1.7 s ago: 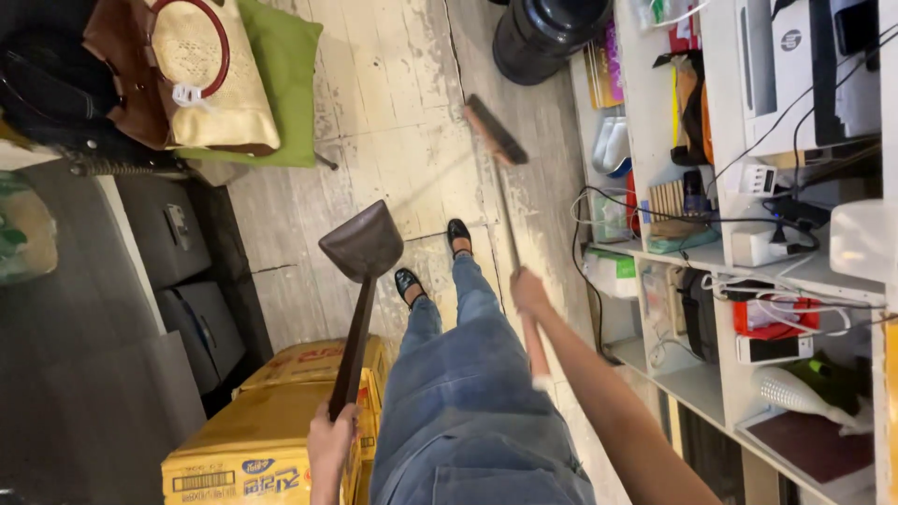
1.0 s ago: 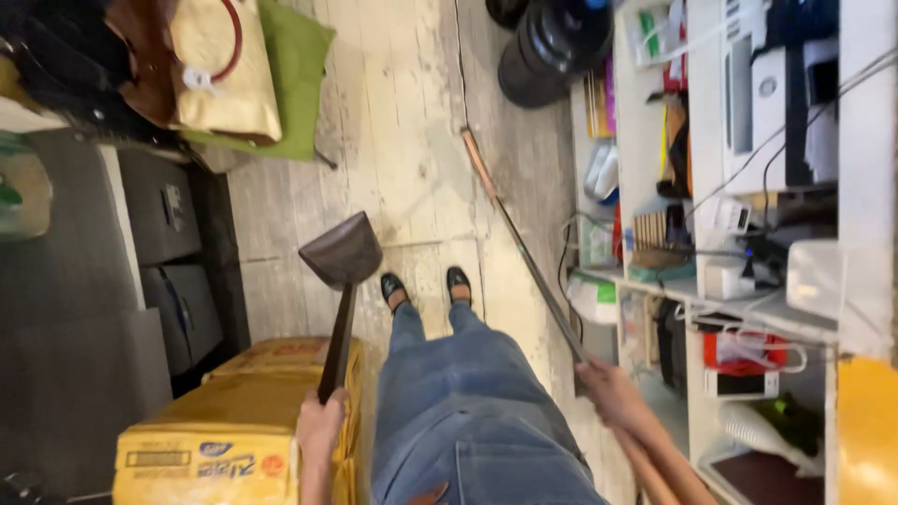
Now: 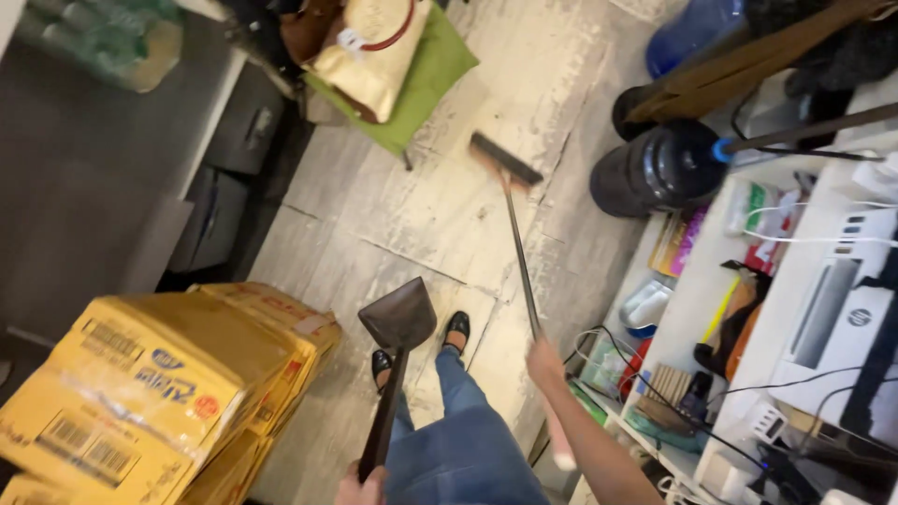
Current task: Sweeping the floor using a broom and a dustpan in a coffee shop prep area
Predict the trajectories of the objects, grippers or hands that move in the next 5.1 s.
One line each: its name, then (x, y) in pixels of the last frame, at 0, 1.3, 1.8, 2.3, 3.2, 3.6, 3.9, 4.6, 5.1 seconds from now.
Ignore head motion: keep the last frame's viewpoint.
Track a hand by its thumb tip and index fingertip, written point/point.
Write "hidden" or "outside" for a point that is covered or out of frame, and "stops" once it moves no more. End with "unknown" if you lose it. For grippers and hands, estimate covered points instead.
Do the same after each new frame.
broom with pink head and grip: (523, 274) (392, 282) (528, 314) (524, 299) (442, 471) (473, 407) (463, 305) (422, 441) (470, 350)
dark brown long-handled dustpan: (401, 351) (369, 378) (382, 364) (380, 331) (340, 351) (355, 334) (349, 316) stops
left hand: (383, 469)/(374, 465) (362, 497)/(363, 495) (359, 466)/(356, 471) (338, 448)/(330, 453) (262, 421)/(260, 419) (252, 402)/(248, 400) (241, 374)/(237, 373) (255, 358)/(257, 343) (243, 374)/(234, 374)
right hand: (536, 344)/(537, 329) (449, 305)/(445, 286) (590, 399)/(596, 399) (544, 377)/(536, 385) outside outside (443, 373)/(452, 357) outside (430, 437)/(430, 433)

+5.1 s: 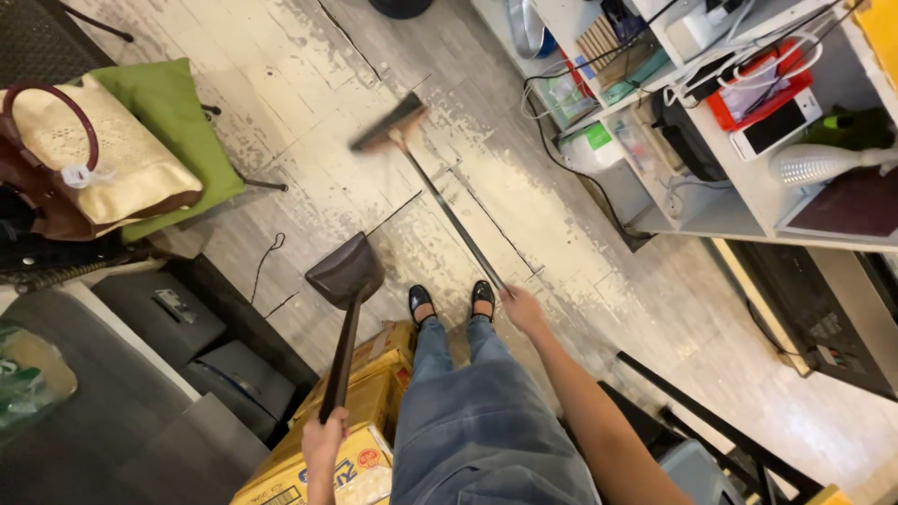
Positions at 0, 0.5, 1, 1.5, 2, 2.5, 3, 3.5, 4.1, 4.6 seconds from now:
broom with pink head and grip: (449, 213) (501, 281) (485, 223) (519, 252) (620, 308) (553, 307) (548, 302) (591, 284) (531, 284) (530, 237)
dark brown long-handled dustpan: (354, 302) (362, 307) (363, 287) (359, 282) (379, 221) (390, 191) (378, 197) (341, 208) (329, 208) (324, 211)
left hand: (343, 412)/(342, 419) (346, 402)/(344, 401) (337, 399)/(322, 378) (323, 364)/(308, 351) (345, 252)/(337, 245) (361, 213)/(362, 207) (330, 225)/(328, 214) (301, 237)/(294, 228) (267, 257)/(258, 252) (285, 237)/(276, 232)
right hand: (500, 288)/(503, 286) (560, 389)/(560, 386) (514, 294)/(517, 300) (577, 377)/(578, 378) (667, 373)/(667, 354) (583, 359)/(586, 337) (605, 360)/(613, 340) (643, 360)/(641, 331) (607, 340)/(613, 339) (574, 282)/(571, 287)

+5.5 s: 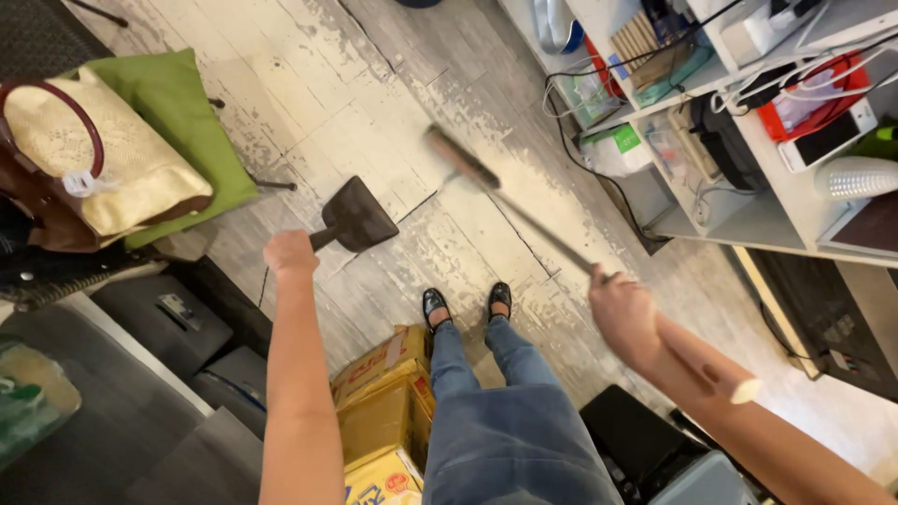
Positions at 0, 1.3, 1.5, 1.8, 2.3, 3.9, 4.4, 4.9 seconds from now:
broom with pink head and grip: (561, 247) (436, 334) (499, 303) (542, 271) (544, 162) (458, 162) (475, 56) (429, 140)
dark brown long-handled dustpan: (345, 224) (331, 234) (328, 236) (363, 244) (399, 133) outside outside outside
right hand: (608, 289)/(598, 271) (492, 355)/(505, 368) (561, 333)/(563, 343) (588, 307)/(594, 312) (571, 224)/(569, 239) (380, 164)/(359, 171) (396, 88)/(370, 99) (330, 139)/(298, 132)

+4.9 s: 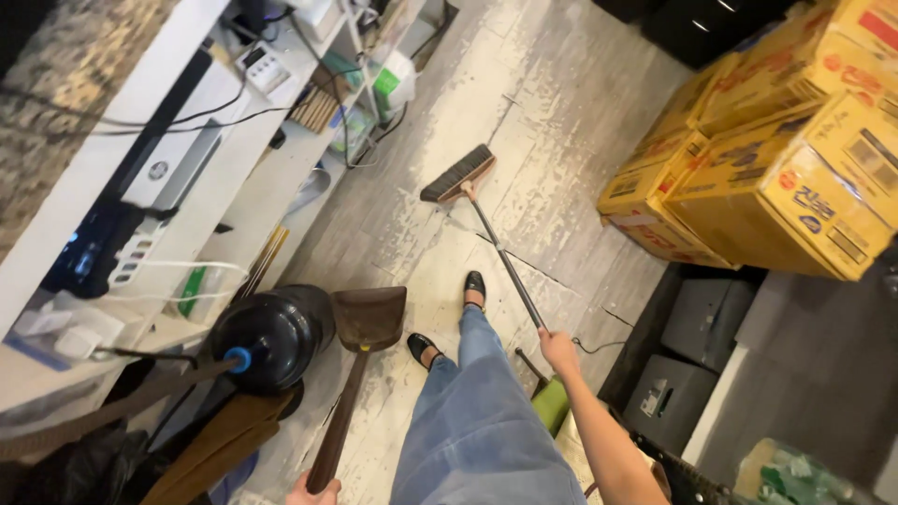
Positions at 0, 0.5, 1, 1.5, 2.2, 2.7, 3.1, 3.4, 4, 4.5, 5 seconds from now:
broom with pink head and grip: (501, 252) (481, 183) (528, 224) (628, 201) (519, 228) (582, 295) (518, 274) (512, 223) (545, 139) (488, 223) (527, 262)
dark brown long-handled dustpan: (363, 352) (398, 275) (404, 194) (427, 137) (430, 136) (419, 129) (412, 136) (404, 129) (378, 140) (381, 138) (399, 174)
left hand: (333, 481)/(325, 474) (352, 374)/(335, 366) (347, 264)/(334, 255) (370, 157)/(362, 153) (401, 141)/(401, 138) (356, 133)/(356, 133) (373, 140)/(373, 144) (358, 134)/(356, 132) (342, 162)/(332, 160) (350, 156)/(343, 153) (340, 208)/(324, 211)
right hand: (539, 325)/(543, 349) (515, 252)/(512, 269) (557, 309)/(549, 321) (634, 265)/(638, 267) (549, 273)/(544, 261) (589, 347)/(594, 346) (530, 322)/(531, 312) (542, 273)/(539, 282) (554, 176)/(558, 169) (519, 268)/(519, 262) (503, 356)/(501, 385)

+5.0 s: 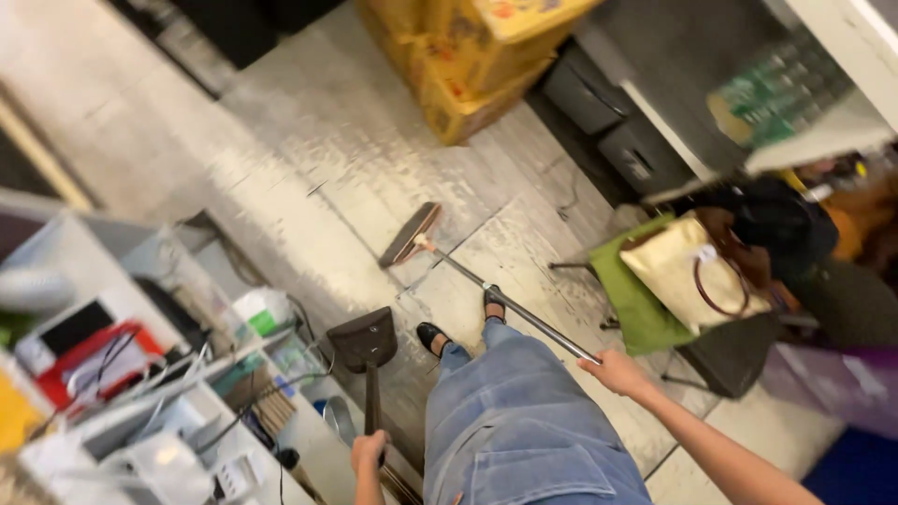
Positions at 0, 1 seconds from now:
broom with pink head and grip: (498, 296) (663, 130)
right hand: (576, 359)/(602, 374) (690, 159)/(683, 153)

